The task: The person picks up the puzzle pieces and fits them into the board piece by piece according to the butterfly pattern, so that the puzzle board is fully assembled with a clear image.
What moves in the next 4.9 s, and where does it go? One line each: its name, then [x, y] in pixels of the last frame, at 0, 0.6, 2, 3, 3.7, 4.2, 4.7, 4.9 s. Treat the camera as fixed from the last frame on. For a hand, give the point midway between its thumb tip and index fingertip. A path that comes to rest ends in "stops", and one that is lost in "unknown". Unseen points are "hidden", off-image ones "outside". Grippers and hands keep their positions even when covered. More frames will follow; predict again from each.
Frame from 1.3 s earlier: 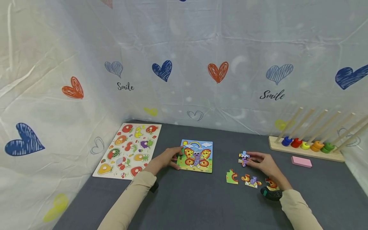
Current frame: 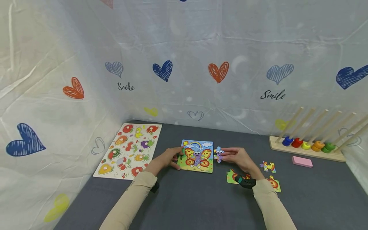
butterfly head puzzle piece: [219, 154] [205, 154] [196, 154] stops
right hand: [221, 154] [206, 153] [197, 154] [197, 154] [195, 152] [214, 148] [250, 152] [265, 156]

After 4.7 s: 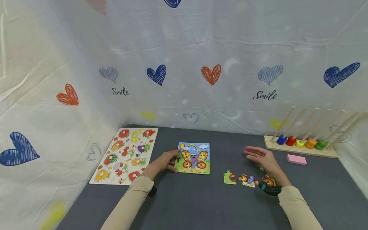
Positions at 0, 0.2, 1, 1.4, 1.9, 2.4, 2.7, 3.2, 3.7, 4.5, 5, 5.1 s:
yellow upper wing puzzle piece: [262, 168] [262, 168] [264, 166] [264, 166] [265, 165] [263, 163] [258, 162] [243, 159] [227, 156] [207, 155] [203, 155] [202, 155]
right hand: [246, 152] [260, 155] [266, 166] [265, 166] [267, 164] [267, 165] [262, 164] [247, 160] [229, 156] [210, 155] [203, 155] [203, 156]

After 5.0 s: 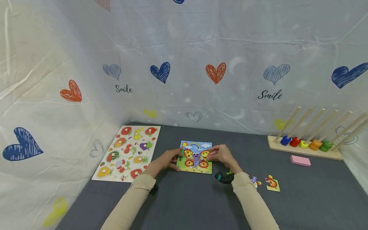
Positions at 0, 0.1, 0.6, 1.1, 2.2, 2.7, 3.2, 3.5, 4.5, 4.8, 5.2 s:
green corner puzzle piece: [229, 172] [229, 172] [229, 172] [229, 172] [229, 172] [229, 172] [229, 172] [229, 172] [231, 178] [230, 179] [224, 180]
right hand: [206, 155] [205, 155] [205, 156] [205, 153] [205, 154] [201, 156] [205, 155] [217, 154] [232, 177] [231, 178] [224, 179]

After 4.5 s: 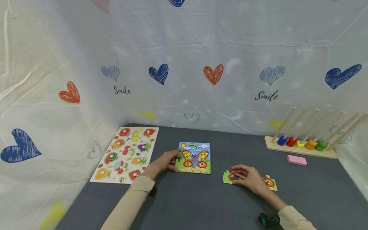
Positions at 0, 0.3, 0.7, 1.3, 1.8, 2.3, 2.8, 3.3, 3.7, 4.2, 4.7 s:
green corner puzzle piece: [229, 177] [229, 178] [222, 179] [223, 180] [218, 176] [204, 168] [194, 164] [184, 163] [182, 163] stops
right hand: [231, 177] [229, 178] [222, 179] [223, 182] [220, 176] [207, 170] [197, 163] [186, 163] [184, 164] [184, 162] [180, 164]

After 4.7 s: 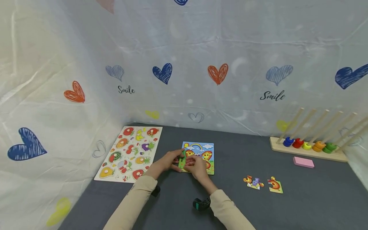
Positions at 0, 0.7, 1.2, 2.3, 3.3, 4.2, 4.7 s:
right hand: [184, 164] [196, 161] [191, 164] [206, 160] [254, 180] [249, 180] [250, 177]

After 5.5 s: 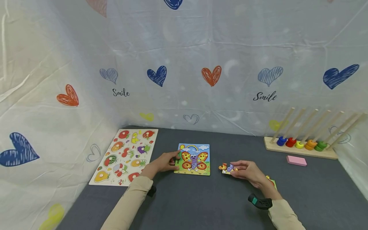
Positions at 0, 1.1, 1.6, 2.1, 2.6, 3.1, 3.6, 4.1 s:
butterfly body puzzle piece: [228, 169] [197, 164] [194, 165] [192, 166] stops
right hand: [230, 169] [198, 165] [192, 165] [191, 166] [193, 164] [193, 164] [191, 164] [205, 161]

